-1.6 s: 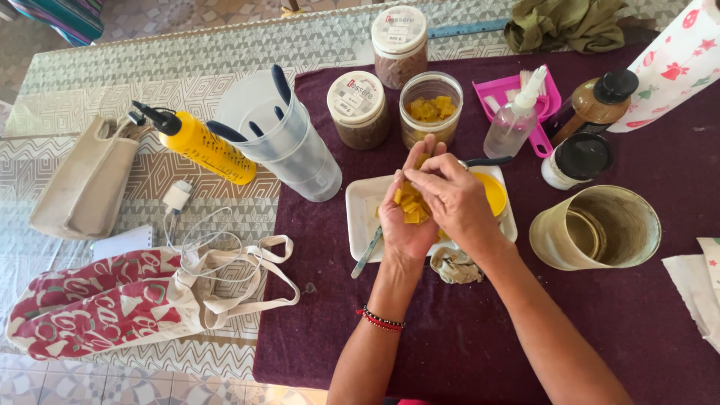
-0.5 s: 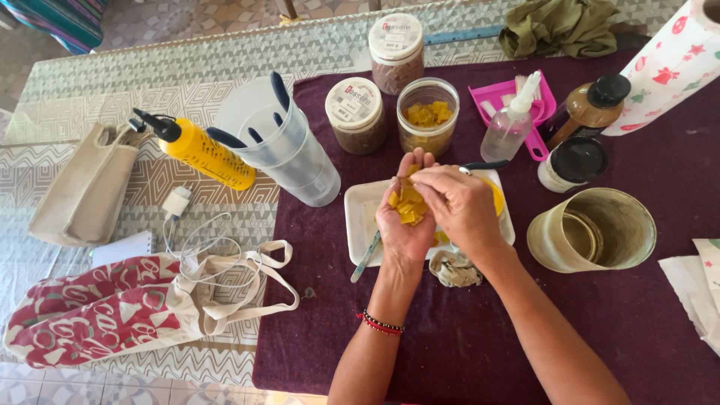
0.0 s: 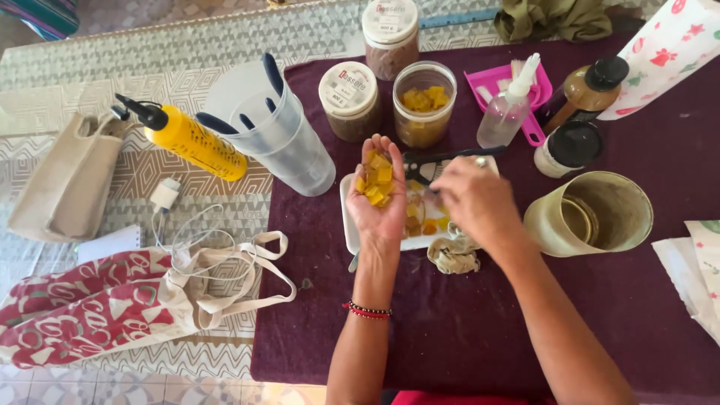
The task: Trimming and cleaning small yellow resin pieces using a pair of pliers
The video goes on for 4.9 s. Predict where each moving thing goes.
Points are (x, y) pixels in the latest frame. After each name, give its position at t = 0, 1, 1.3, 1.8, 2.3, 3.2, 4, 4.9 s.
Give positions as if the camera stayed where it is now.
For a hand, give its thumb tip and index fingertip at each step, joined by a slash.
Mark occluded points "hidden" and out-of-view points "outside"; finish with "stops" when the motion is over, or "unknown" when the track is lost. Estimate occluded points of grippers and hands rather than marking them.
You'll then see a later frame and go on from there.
clear jar of yellow pieces: (423, 105) (434, 116) (440, 128) (436, 126) (429, 121) stops
right hand: (442, 194)/(435, 191) (434, 160)/(425, 143) (433, 174)/(424, 163) (432, 156)/(417, 125) (404, 142)/(414, 140) (419, 140)/(424, 152) (413, 139)/(415, 139) (422, 136)/(417, 129)

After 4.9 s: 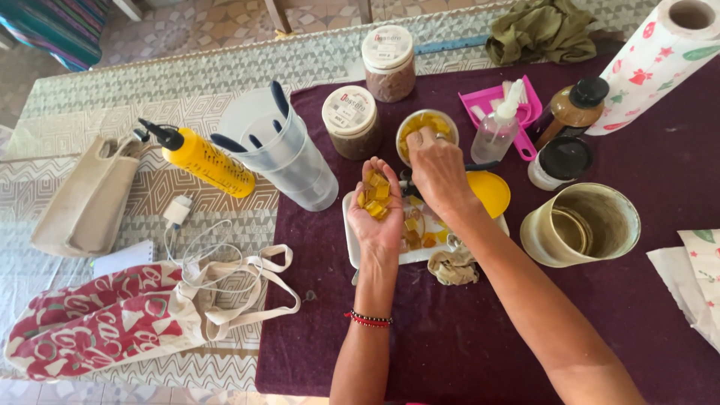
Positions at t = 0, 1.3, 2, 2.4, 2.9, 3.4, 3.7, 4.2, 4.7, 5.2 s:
clear jar of yellow pieces: (426, 137) (426, 120) stops
handful of yellow resin pieces: (375, 195) (373, 193) (395, 96) hidden hidden hidden hidden hidden hidden hidden
round yellow jar lid: (485, 195) (485, 195) (485, 195) (485, 195) (485, 195) (485, 195) (485, 195) (485, 195) (479, 199) (447, 126)
crumpled beige rag: (453, 264) (453, 264) (453, 264) (453, 264) (453, 264) (453, 264) (453, 264) (469, 258) (484, 290) (509, 268)
left hand: (363, 184)/(367, 165) (359, 182)/(362, 162) (376, 79)/(389, 75) (411, 58)/(421, 67) (404, 58)/(437, 40) (392, 68)/(406, 26) (408, 74)/(429, 40) (427, 195)/(440, 187) (474, 227)/(480, 212) (453, 153)/(453, 153)
right hand: (418, 152)/(413, 146) (419, 204)/(413, 205) (435, 121)/(432, 94) (430, 93)/(424, 64) (432, 110)/(425, 70) (398, 147)/(415, 93) (405, 159)/(440, 108) (448, 272)/(434, 263) (472, 253)/(479, 252) (496, 283)/(497, 281)

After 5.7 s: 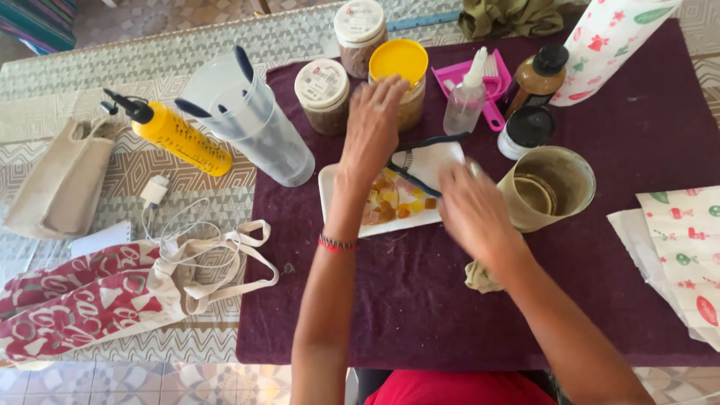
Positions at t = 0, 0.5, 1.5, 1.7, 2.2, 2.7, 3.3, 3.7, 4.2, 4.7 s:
dark-handled cutting pliers: (412, 161) (412, 161) (403, 171) (418, 165) (430, 196) (414, 212) (414, 216) (415, 215) (417, 216) (422, 213)
left hand: (379, 111)/(406, 83) (408, 214)/(404, 214) (386, 170)/(385, 160) (384, 173)/(378, 159) (387, 172)/(381, 160) (388, 172)/(387, 164) (391, 175)/(387, 169) stops
right hand: (447, 197)/(443, 182) (438, 167)/(428, 133) (424, 191)/(442, 151) (425, 190)/(441, 172) (446, 221)/(428, 215) (432, 241)/(416, 232) (431, 243)/(412, 235) (431, 244)/(414, 236) (429, 244)/(416, 237) (435, 240)/(423, 235)

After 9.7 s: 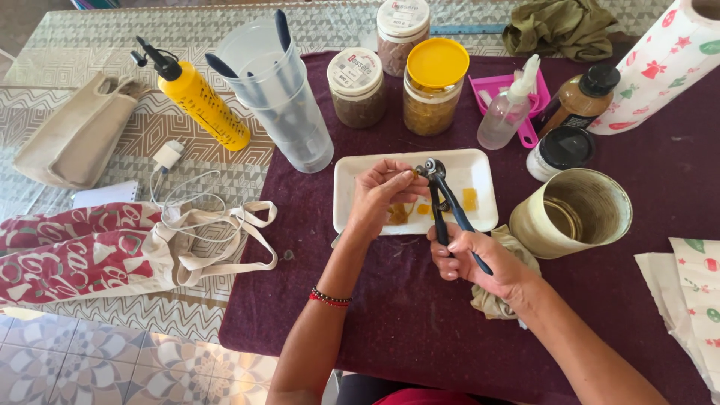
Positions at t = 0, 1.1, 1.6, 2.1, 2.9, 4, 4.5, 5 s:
left hand: (412, 173)/(412, 167) (411, 178)/(407, 175) (413, 179)/(410, 175) (412, 179)/(411, 175) (416, 181)/(399, 138) (407, 169)/(410, 157) (407, 170)/(405, 169) (406, 172)/(407, 160)
right hand: (449, 250)/(428, 238) (443, 264)/(427, 248) (448, 269)/(426, 248) (445, 267)/(425, 248) (454, 251)/(435, 233) stops

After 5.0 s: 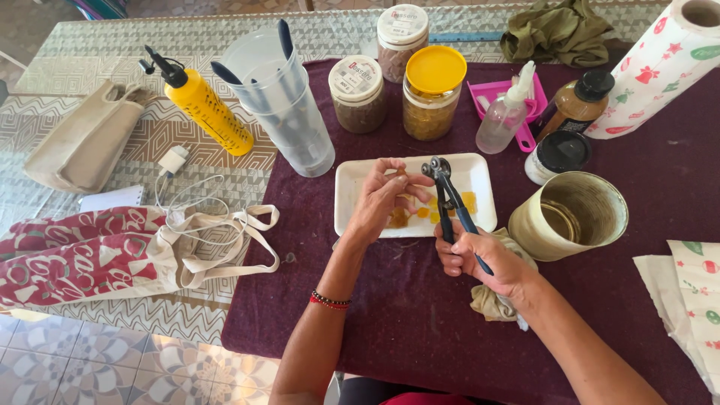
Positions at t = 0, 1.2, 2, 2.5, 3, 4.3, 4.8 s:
dark-handled cutting pliers: (450, 204) (441, 211) stops
left hand: (406, 176)/(407, 164) (412, 182)/(408, 176) stops

